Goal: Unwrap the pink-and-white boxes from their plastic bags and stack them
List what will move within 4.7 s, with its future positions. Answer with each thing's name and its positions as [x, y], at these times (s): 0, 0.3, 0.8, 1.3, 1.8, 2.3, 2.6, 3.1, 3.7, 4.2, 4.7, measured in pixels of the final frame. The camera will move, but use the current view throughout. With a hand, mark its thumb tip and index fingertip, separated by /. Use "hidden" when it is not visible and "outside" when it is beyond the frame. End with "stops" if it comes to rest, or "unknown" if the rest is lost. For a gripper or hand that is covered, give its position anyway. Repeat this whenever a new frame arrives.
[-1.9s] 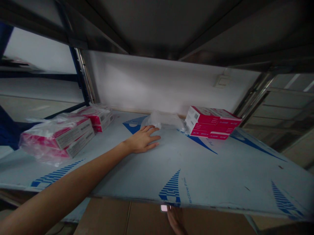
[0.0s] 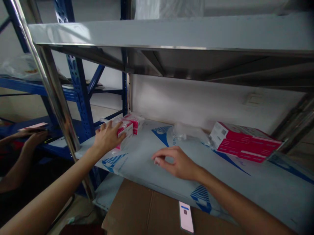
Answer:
pink-and-white box: [121, 130] [121, 130] [190, 162] [218, 162] [221, 163] [221, 163] [221, 163] [221, 163] [221, 163] [221, 163] [215, 161]
clear plastic bag: [118, 128] [120, 128] [186, 160] [209, 161] [208, 162] [207, 160] [210, 160] [211, 159] [215, 160] [210, 165] [208, 169]
left hand: [126, 133]/[122, 123] [126, 134]/[121, 120] [181, 170]/[187, 151] [206, 176]/[217, 154] [202, 155]/[209, 156] [195, 146]/[204, 147] [201, 152]/[206, 149] [199, 152]/[198, 148] [209, 154]/[200, 158] [201, 169]/[199, 155] [199, 175]/[204, 153]
right hand: [157, 162]/[151, 162] [161, 141]/[158, 142] [193, 133]/[190, 135] [216, 145]/[216, 147] [208, 159]/[210, 155] [218, 157]/[213, 153] [212, 155]/[206, 147] [227, 148]/[228, 148] [222, 159]/[229, 171] [229, 176]/[213, 152] [219, 177]/[202, 154]

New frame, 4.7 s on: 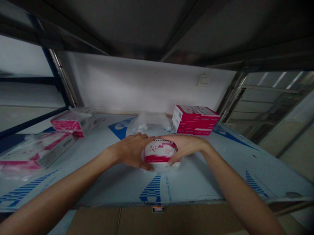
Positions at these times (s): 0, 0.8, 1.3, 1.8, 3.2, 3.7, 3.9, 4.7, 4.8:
pink-and-white box: [160, 153] [172, 131] [190, 106] [224, 101] [215, 142] stops
clear plastic bag: [160, 160] [160, 156] [162, 153] [162, 153] [162, 153] [160, 152] [161, 145] [167, 138] [166, 138]
left hand: [152, 170]/[159, 143] [155, 158]/[152, 122] [165, 136]/[170, 120] [185, 122]/[187, 108] [177, 133]/[175, 134] [142, 144]/[138, 137] [150, 126]/[143, 123] [148, 132]/[147, 134] [147, 134]/[145, 134]
right hand: [170, 166]/[157, 144] [181, 133]/[175, 119] [197, 108]/[200, 103] [227, 105]/[229, 105] [195, 130]/[194, 125] [152, 149]/[145, 133] [153, 138]/[151, 126] [195, 106]/[195, 111] [193, 108]/[194, 111]

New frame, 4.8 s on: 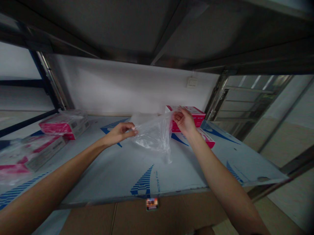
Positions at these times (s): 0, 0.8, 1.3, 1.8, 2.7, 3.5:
clear plastic bag: [155, 135] [141, 132] [141, 132] [137, 133] [133, 135] [145, 116]
left hand: [138, 133]/[136, 133] [138, 137]/[135, 115] [135, 132]/[137, 122] [124, 129]/[129, 121] [112, 112]/[114, 114] [134, 105]/[132, 105]
right hand: [179, 107]/[181, 110] [151, 126]/[153, 128] [146, 138]/[148, 126] [150, 137]/[147, 127] [156, 119]/[157, 115] [158, 109]/[155, 107]

